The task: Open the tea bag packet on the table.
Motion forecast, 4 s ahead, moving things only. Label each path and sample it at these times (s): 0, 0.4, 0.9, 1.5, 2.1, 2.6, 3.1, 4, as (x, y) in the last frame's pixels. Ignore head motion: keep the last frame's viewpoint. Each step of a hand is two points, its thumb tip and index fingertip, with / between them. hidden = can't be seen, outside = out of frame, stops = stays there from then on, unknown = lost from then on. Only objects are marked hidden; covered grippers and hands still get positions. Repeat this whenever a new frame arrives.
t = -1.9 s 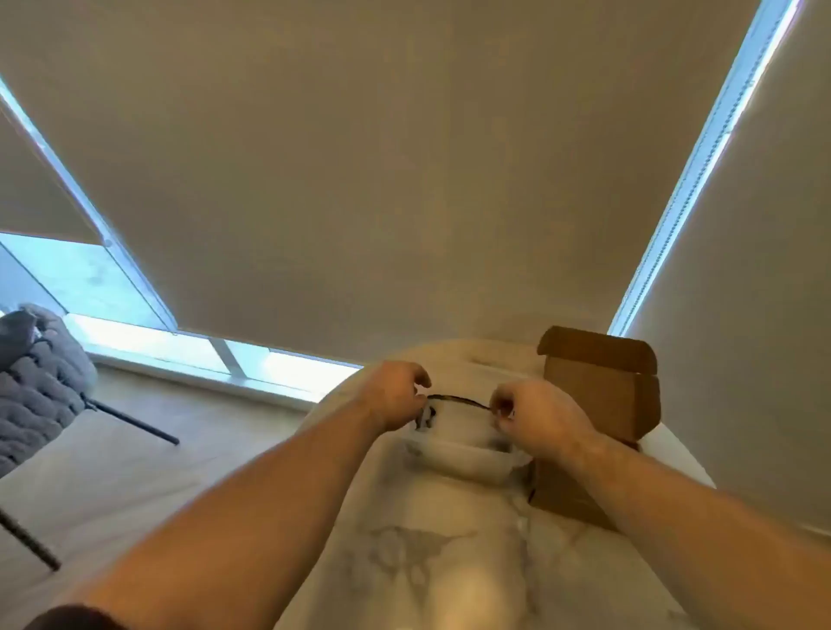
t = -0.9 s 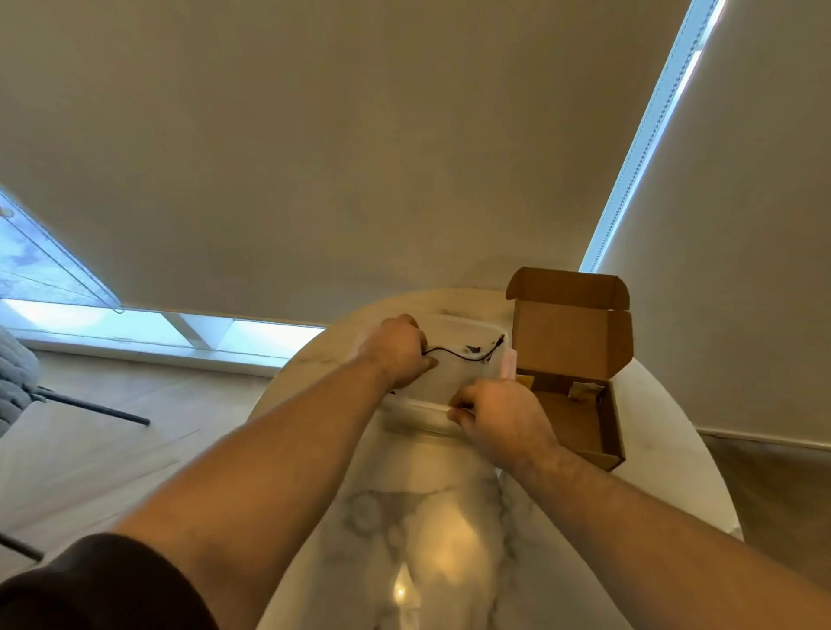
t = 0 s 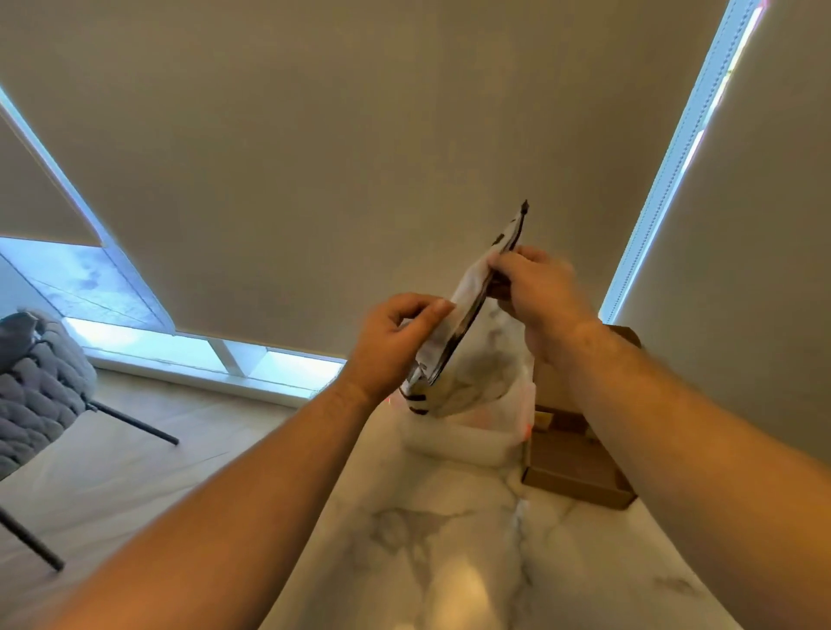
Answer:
translucent SHEIN zip bag: (465, 344) (476, 328) (437, 479) (458, 494) (460, 508) (448, 488) (437, 483) (401, 508)
left hand: (440, 306)/(450, 308) (384, 274)/(392, 276) (380, 363)/(390, 373) (404, 410)/(415, 409) (450, 420)/(456, 419) (399, 397)/(408, 391) (358, 395)/(368, 390) (378, 463)/(371, 463)
right hand: (492, 258)/(483, 263) (489, 199)/(462, 186) (436, 384)/(429, 384) (529, 435)/(524, 415) (460, 411)/(452, 411) (499, 416)/(493, 410) (543, 414)/(551, 411) (422, 488)/(430, 469)

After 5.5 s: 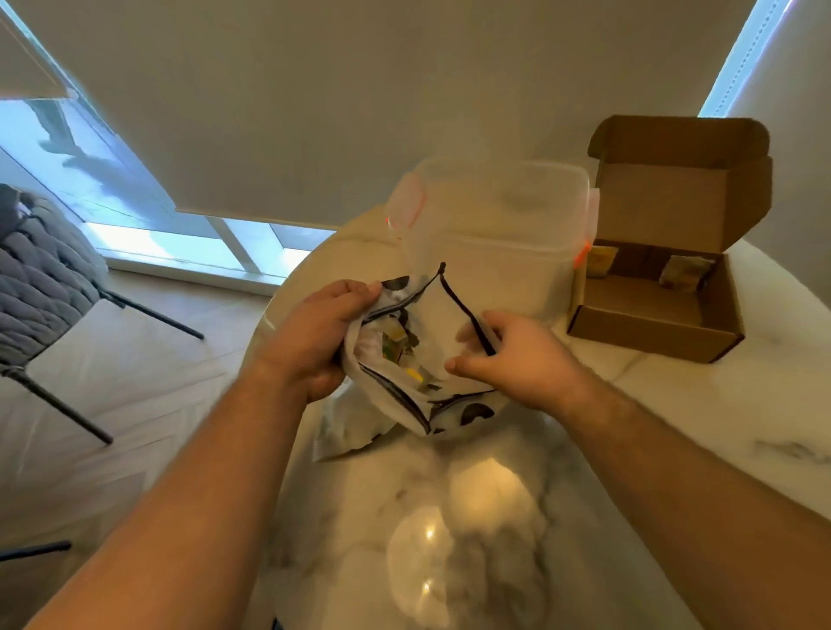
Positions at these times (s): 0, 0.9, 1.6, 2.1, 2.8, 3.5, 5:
translucent SHEIN zip bag: (413, 370) (406, 419) (420, 409) (426, 391) (430, 452) (447, 428) (454, 458)
left hand: (379, 290)/(386, 297) (374, 329)/(391, 343) (359, 333)/(372, 332) (399, 268)/(421, 268) (381, 325)/(386, 306) (396, 375)/(410, 381) (431, 401)/(419, 374)
right hand: (442, 366)/(458, 340) (379, 369)/(395, 345) (448, 383)/(451, 381) (490, 369)/(477, 358) (486, 393)/(503, 385) (532, 490)/(536, 483) (488, 415)/(497, 387)

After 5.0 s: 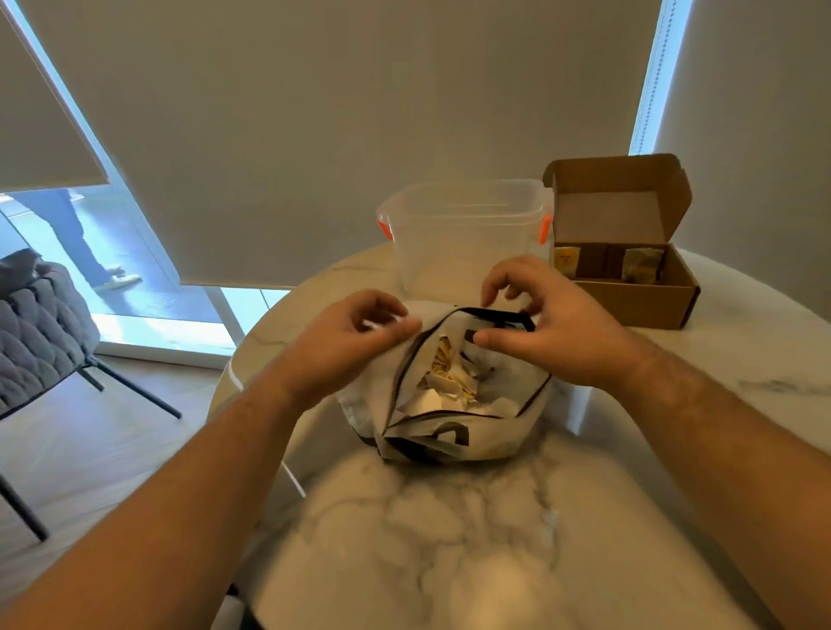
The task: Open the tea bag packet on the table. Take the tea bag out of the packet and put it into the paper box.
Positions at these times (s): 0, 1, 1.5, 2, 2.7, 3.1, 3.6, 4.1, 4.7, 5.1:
translucent SHEIN zip bag: (444, 387) (432, 310) (424, 367) (430, 375) (483, 366) (494, 365) (483, 363) (489, 368) stops
tea bag with yellow tag: hidden hidden hidden hidden hidden hidden hidden (514, 329) (524, 296) (546, 274)
left hand: (419, 318)/(408, 315) (399, 195)/(394, 210) (385, 283)/(368, 263) (396, 339)/(391, 341) (442, 383)/(463, 325) (457, 391)/(485, 310) (471, 390)/(473, 316) (515, 300)/(535, 276) (525, 301)/(523, 303) (549, 269)/(546, 271)
right hand: (474, 333)/(480, 304) (481, 257)/(480, 256) (465, 296)/(486, 300) (511, 355)/(484, 343) (556, 382)/(525, 306) (555, 390)/(531, 306) (551, 376)/(520, 303) (516, 333)/(524, 330) (534, 300)/(534, 294) (550, 271)/(547, 260)

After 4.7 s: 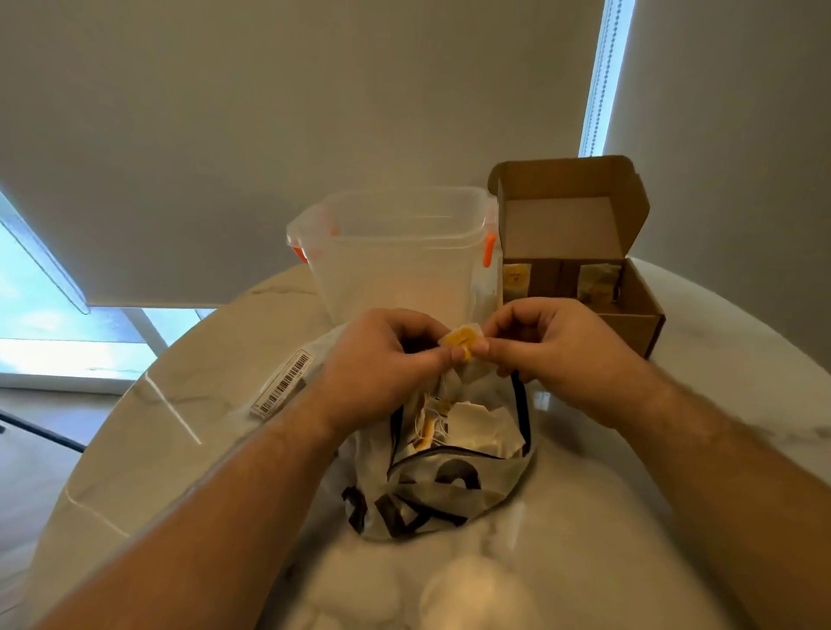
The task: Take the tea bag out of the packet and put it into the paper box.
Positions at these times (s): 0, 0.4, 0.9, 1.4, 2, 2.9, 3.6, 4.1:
translucent SHEIN zip bag: (403, 442) (403, 442) (403, 442) (403, 442) (403, 442) (419, 449) stops
tea bag with yellow tag: (462, 344) (486, 319) (532, 262) (513, 284) (515, 283) hidden (515, 285) (515, 285)
tea bag with green tag: hidden hidden hidden hidden hidden hidden (493, 353) (446, 311)
left hand: (464, 349)/(463, 350) (491, 309)/(489, 310) (525, 309)/(542, 290) (518, 311)/(531, 298) (513, 311)/(528, 301) (447, 355)/(455, 328) (499, 373)/(478, 349) (443, 319)/(445, 313)
right hand: (475, 347)/(476, 336) (492, 315)/(488, 298) (537, 256)/(541, 250) (517, 280)/(528, 278) (517, 297)/(532, 292) (484, 330)/(483, 318) (495, 348)/(482, 327) (465, 389)/(460, 374)

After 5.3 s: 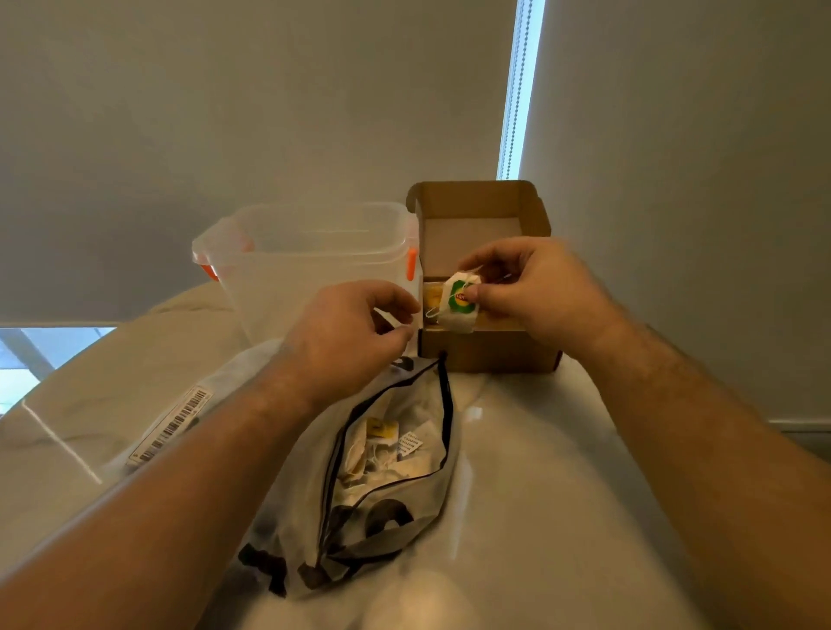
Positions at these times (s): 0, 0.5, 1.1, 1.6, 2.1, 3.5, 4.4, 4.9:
tea bag with green tag: (458, 301) (505, 300) stops
tea bag with yellow tag and loose string: hidden hidden hidden hidden hidden (400, 343) (392, 318) (381, 266)
left hand: (412, 323)/(421, 301) (424, 336)/(442, 315) (419, 336)/(440, 318) (420, 335)/(439, 318) (394, 371)/(397, 356) (395, 354)/(395, 351) (408, 357)/(411, 341) (419, 376)/(400, 326)
right hand: (466, 289)/(461, 263) (514, 294)/(509, 288) (518, 281)/(517, 273) (536, 266)/(525, 257) (422, 367)/(416, 361) (422, 347)/(407, 321) (413, 297)/(411, 296) (408, 251)/(390, 233)

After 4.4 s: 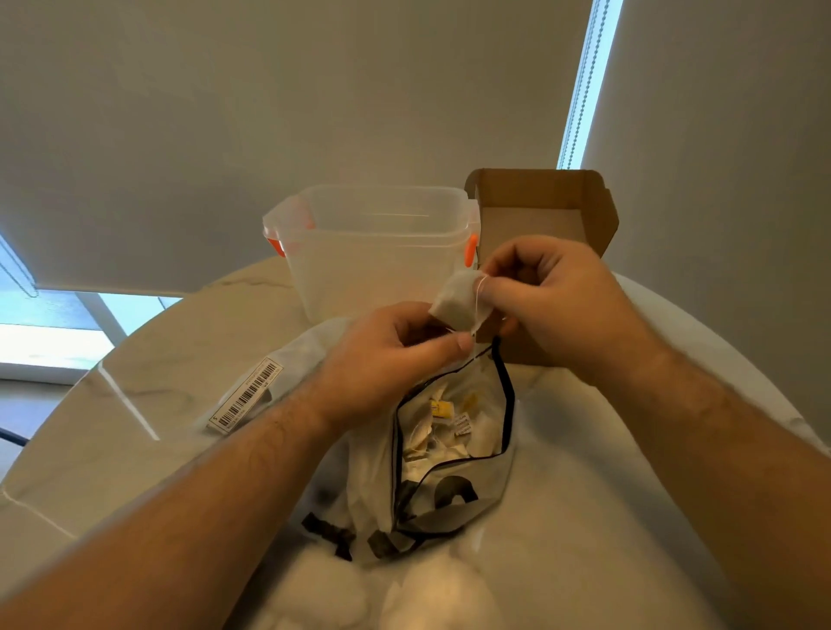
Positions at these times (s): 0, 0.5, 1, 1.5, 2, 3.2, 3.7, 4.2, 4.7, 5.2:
translucent SHEIN zip bag: (403, 442) (403, 442) (403, 442) (403, 442) (403, 442) (403, 442) (403, 442) (386, 459) (387, 451) (393, 456)
tea bag with yellow tag and loose string: (461, 300) (452, 247) (464, 304) (452, 333) (545, 283) (569, 300) (577, 303) stops
tea bag with yellow tag: hidden hidden hidden hidden hidden hidden hidden hidden (454, 392) (458, 347)
left hand: (471, 341)/(472, 326) (478, 362)/(460, 311) (458, 332)/(445, 325) (477, 358)/(451, 319) (504, 323)/(497, 294) (484, 314)/(495, 303) (482, 307)/(489, 296) (416, 370)/(422, 347) (397, 367)/(402, 359) (455, 373)/(457, 333)
right hand: (479, 282)/(476, 281) (477, 234)/(462, 215) (484, 291)/(468, 276) (456, 329)/(449, 309) (539, 274)/(534, 267) (579, 293)/(585, 286) (576, 284)/(575, 276) (426, 412)/(441, 411) (453, 409)/(445, 380) (467, 355)/(451, 316)

